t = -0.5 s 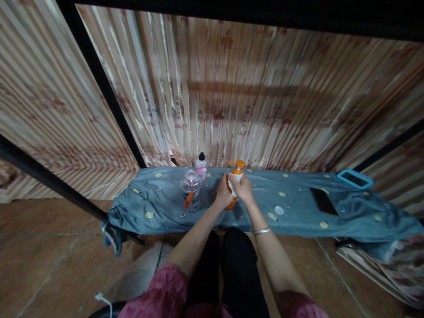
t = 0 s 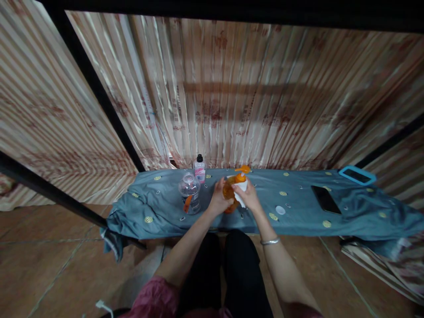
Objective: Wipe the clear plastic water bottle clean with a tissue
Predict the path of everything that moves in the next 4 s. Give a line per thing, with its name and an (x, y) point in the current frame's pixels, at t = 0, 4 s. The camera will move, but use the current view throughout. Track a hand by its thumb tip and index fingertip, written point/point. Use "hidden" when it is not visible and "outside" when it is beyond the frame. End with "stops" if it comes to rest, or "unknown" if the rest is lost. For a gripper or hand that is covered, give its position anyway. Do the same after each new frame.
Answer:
right hand: (231, 183)/(233, 178) (236, 172)/(236, 170)

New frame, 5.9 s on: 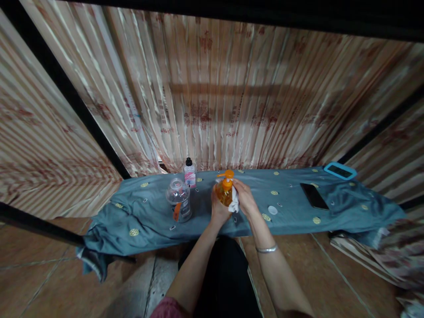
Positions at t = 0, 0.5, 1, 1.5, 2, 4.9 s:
orange pump bottle: (227, 192) (226, 190) (224, 195) (224, 194) (218, 195) (187, 177)
white tissue: (234, 201) (228, 200) (228, 210) (230, 216) (243, 203) (235, 211)
right hand: (226, 179)/(226, 176) (225, 194)/(231, 184) (221, 206)/(225, 200) (221, 213)/(224, 205) (236, 204)/(239, 197) (186, 191)/(187, 185)

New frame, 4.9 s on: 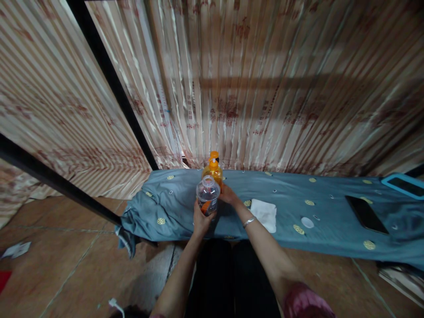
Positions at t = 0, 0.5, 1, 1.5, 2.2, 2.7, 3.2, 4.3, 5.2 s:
orange pump bottle: (213, 173) (212, 172) (212, 172) (212, 172) (212, 172) (213, 173) hidden (283, 173) (287, 173)
right hand: (209, 187)/(210, 181) (222, 198)/(223, 192) (246, 223)/(247, 217) (228, 180)/(229, 176) (214, 153)/(215, 150) (213, 182)/(214, 177) unknown

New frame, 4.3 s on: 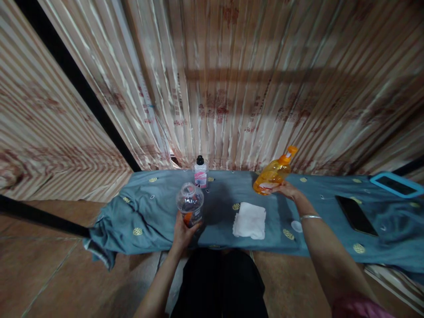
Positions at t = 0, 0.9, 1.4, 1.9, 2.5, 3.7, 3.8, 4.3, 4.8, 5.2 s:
small bottle with pink label: (200, 175) (200, 175) (200, 175) (203, 176) (216, 214) (218, 219) stops
black bottle cap: (200, 160) (200, 160) (200, 160) (208, 162) (222, 200) (223, 207) stops
left hand: (200, 220)/(189, 209) (200, 221)/(190, 209) (201, 220)/(189, 207) (201, 217)/(188, 203) (201, 239)/(189, 225) (228, 221)/(217, 205) stops
right hand: (264, 178)/(263, 178) (267, 183)/(267, 181) (222, 180)/(225, 173) (202, 163)/(204, 159) (215, 201)/(217, 193) (214, 208)/(216, 198) (216, 206)/(219, 195) (215, 204)/(221, 194) (217, 202)/(223, 194) (215, 206)/(219, 197)

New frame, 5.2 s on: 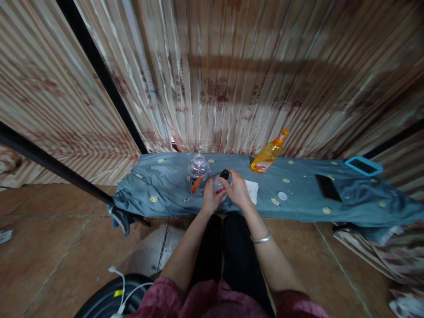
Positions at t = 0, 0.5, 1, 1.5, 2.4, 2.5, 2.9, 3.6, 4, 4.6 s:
black bottle cap: (225, 174) (224, 174) (225, 174) (226, 173) (223, 173) (222, 173) (222, 173) (235, 177) (269, 193) (272, 189)
right hand: (218, 177)/(221, 170) (217, 179)/(220, 172) (217, 176)/(222, 172) (216, 175)/(223, 171) (218, 180)/(220, 173) (218, 181)/(219, 174) (217, 180)/(219, 172) (228, 184)/(230, 176) (260, 196)/(264, 191) (267, 194)/(270, 189)

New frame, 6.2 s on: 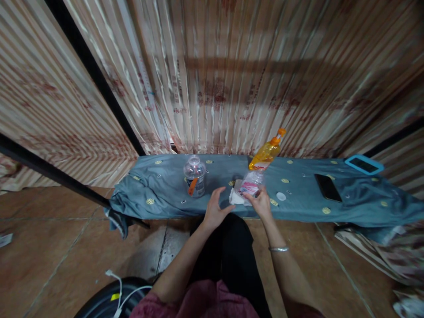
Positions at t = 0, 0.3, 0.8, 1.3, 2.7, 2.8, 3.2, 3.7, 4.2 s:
clear water bottle with orange label: (195, 176) (195, 176) (195, 172) (202, 178) (280, 214) (277, 211) (271, 209) stops
small bottle with pink label: (252, 182) (251, 181) (248, 180) (248, 180) (248, 180) (248, 180) (248, 180) (242, 176) (245, 179)
left hand: (234, 206)/(226, 189) (202, 206)/(193, 199) (202, 185)/(188, 173) (210, 192)/(198, 181) (230, 195)/(233, 187) (228, 194)/(231, 186) (227, 195)/(226, 180) (246, 191)/(239, 174) (247, 196)/(240, 183)
right hand: (245, 189)/(250, 185) (245, 189)/(250, 185) (247, 206)/(255, 199) (229, 215)/(232, 206) (286, 233)/(267, 222) (284, 230)/(267, 219) (278, 227)/(262, 215) (279, 228)/(262, 218) (278, 228)/(263, 219)

